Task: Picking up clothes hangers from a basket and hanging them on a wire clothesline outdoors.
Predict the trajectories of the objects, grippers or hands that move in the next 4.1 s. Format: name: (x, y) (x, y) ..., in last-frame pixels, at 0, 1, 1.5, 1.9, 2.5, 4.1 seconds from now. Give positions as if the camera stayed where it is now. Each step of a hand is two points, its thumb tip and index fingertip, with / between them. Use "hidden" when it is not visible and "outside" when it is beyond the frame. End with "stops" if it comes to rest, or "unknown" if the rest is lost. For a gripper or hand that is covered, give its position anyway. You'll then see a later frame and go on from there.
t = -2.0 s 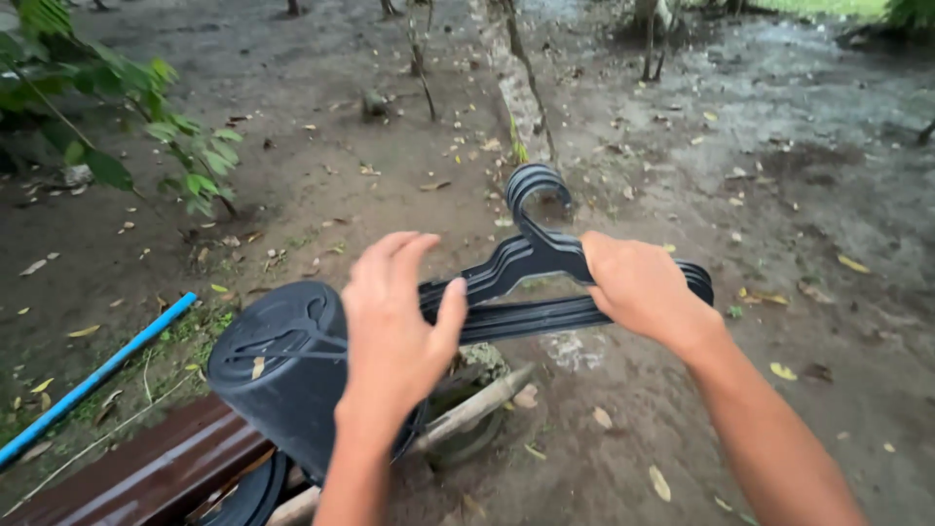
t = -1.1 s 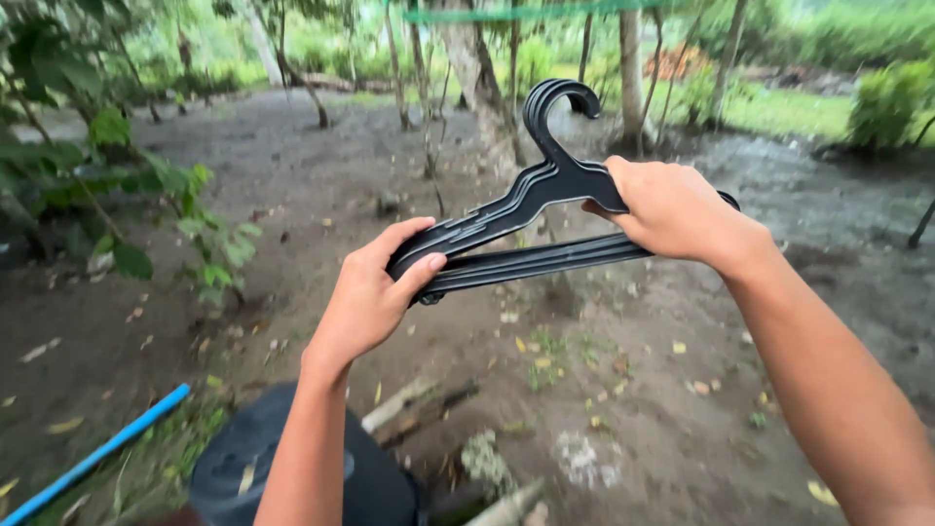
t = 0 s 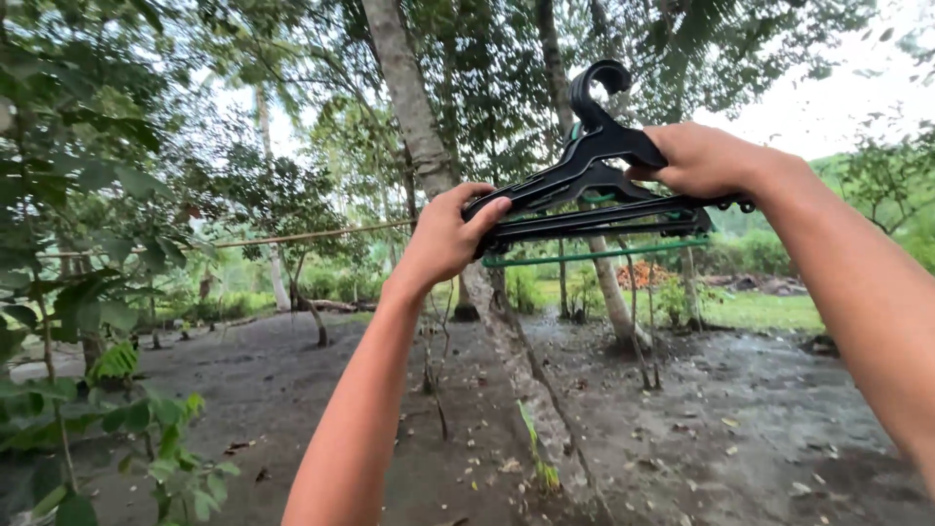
bunch of black plastic hangers: (602, 177) (607, 181) (603, 201) (598, 207) (602, 207) hidden
left hand: (506, 203)/(496, 192) (527, 198)/(503, 193) (525, 214)/(505, 223) (518, 217)/(493, 225) (514, 221)/(491, 216) (484, 309)/(439, 282)
right hand: (635, 178)/(637, 173) (631, 189)/(638, 188) (627, 207)/(628, 198) (621, 212)/(626, 203) (616, 209)/(607, 160) unknown

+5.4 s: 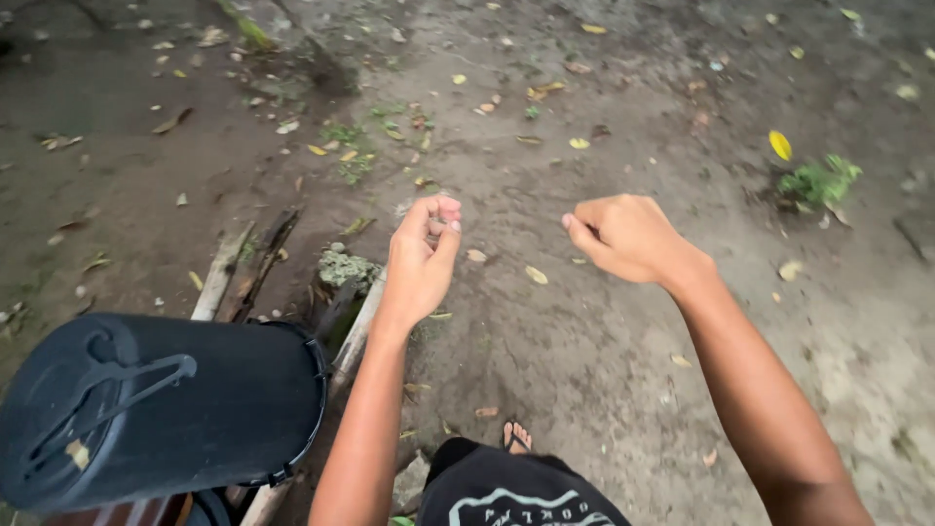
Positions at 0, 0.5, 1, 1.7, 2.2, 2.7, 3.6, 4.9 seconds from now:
left hand: (453, 227)/(455, 212) (518, 283)/(527, 277) (656, 397)/(666, 396) outside outside outside outside outside
right hand: (570, 223)/(596, 240) (610, 350)/(633, 377) (734, 517)/outside outside outside outside outside outside

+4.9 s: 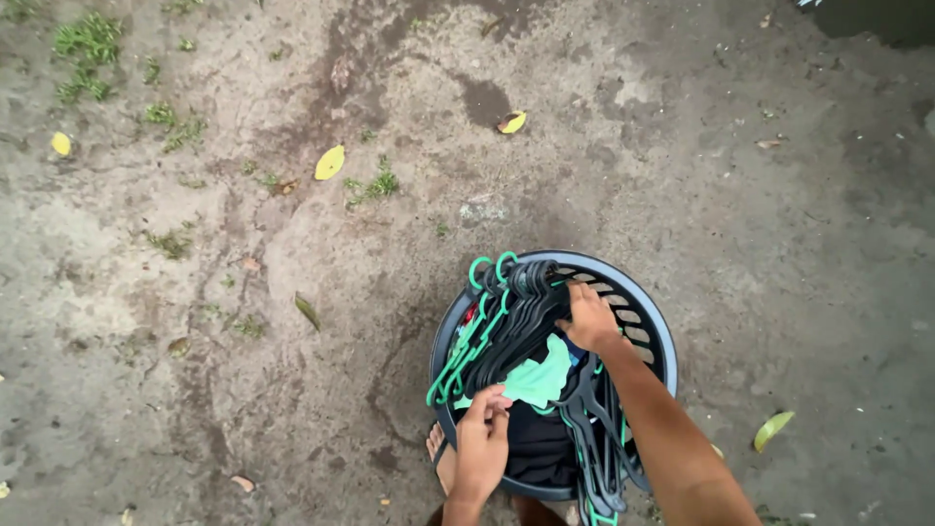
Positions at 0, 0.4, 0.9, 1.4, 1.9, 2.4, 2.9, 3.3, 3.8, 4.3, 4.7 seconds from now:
thick bunch of black plastic hangers: (523, 321) (526, 320) (521, 316) (544, 348) hidden hidden hidden hidden hidden hidden hidden
left hand: (500, 410)/(506, 390) (504, 412)/(509, 391) (503, 414)/(506, 393) (499, 456)/(504, 426) outside unknown
right hand: (556, 321)/(569, 282) (556, 315)/(558, 284) (553, 303)/(547, 268) (564, 307)/(563, 281) (608, 448)/(601, 386) outside unknown

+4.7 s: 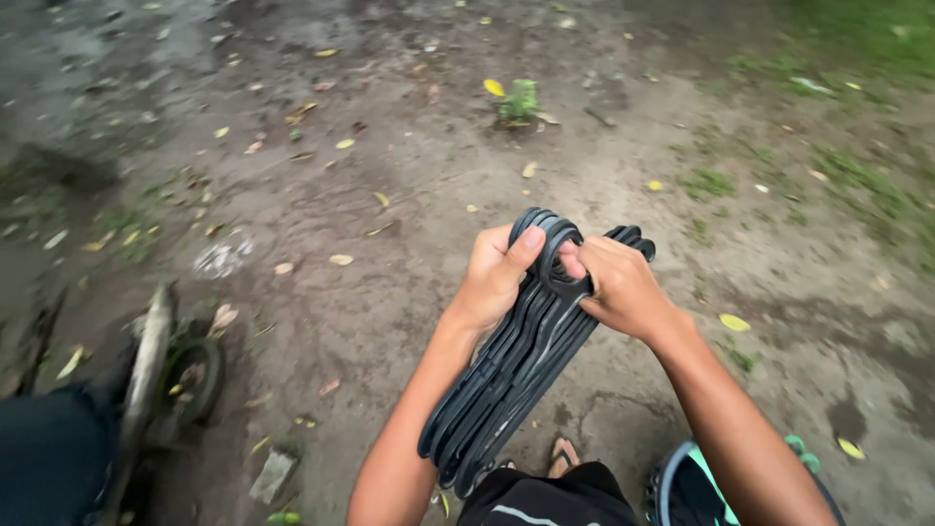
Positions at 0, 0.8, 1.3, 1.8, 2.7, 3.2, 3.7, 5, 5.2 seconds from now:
thick bunch of black plastic hangers: (538, 329) (444, 256) (401, 246) (338, 258) (201, 262) (170, 217) (127, 209) outside outside
left hand: (559, 219)/(560, 259) (417, 297)/(389, 250) (399, 283)/(349, 259) (322, 312)/(285, 287) (132, 226)/(111, 243) (90, 193)/(77, 210) (38, 177)/(29, 193) outside outside
right hand: (564, 281)/(585, 275) (463, 240)/(442, 208) (420, 234)/(398, 202) (355, 235)/(333, 213) (242, 238)/(231, 227) (182, 193)/(169, 183) (154, 190)/(129, 179) (0, 131)/outside outside

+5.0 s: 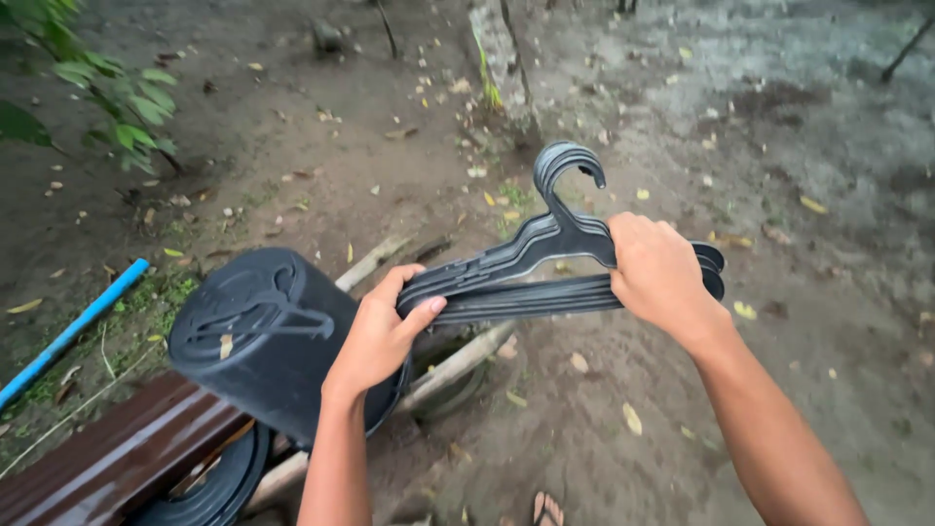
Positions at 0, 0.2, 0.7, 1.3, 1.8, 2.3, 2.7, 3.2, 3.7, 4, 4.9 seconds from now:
thick bunch of black plastic hangers: (564, 263) (582, 220) (574, 123) outside outside outside outside outside outside outside outside
left hand: (436, 301)/(430, 275) (454, 271)/(445, 249) (435, 177)/(427, 154) outside outside outside outside outside outside outside outside
right hand: (622, 263)/(614, 240) (636, 217)/(627, 192) (625, 115)/(620, 86) outside outside outside outside outside outside outside outside

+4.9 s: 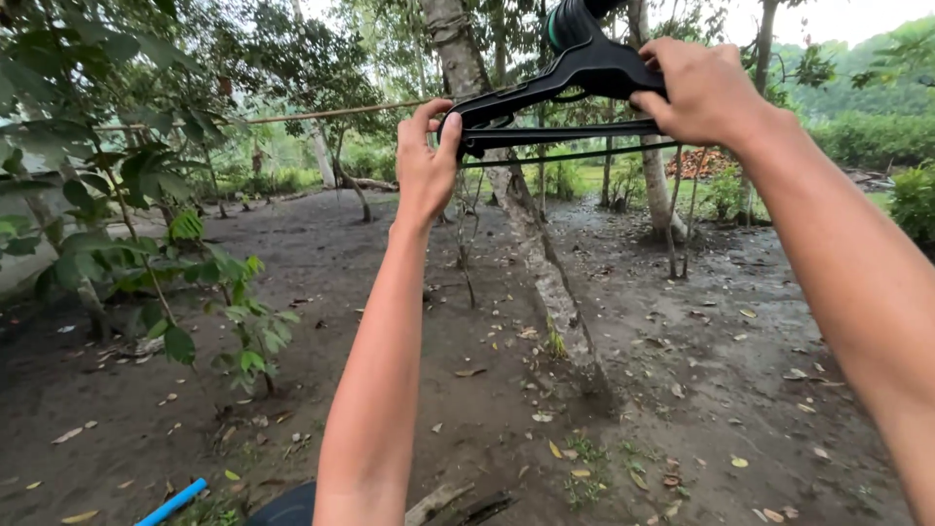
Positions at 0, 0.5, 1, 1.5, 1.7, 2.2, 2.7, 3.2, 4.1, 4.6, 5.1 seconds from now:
thick bunch of black plastic hangers: (596, 85) (604, 89) (571, 114) hidden hidden hidden hidden hidden hidden hidden hidden
left hand: (453, 117)/(452, 105) (461, 126)/(462, 114) (444, 156)/(429, 131) (452, 238)/(452, 225) (462, 266)/(464, 253) outside unknown
right hand: (633, 97)/(639, 67) (654, 90)/(659, 57) unknown

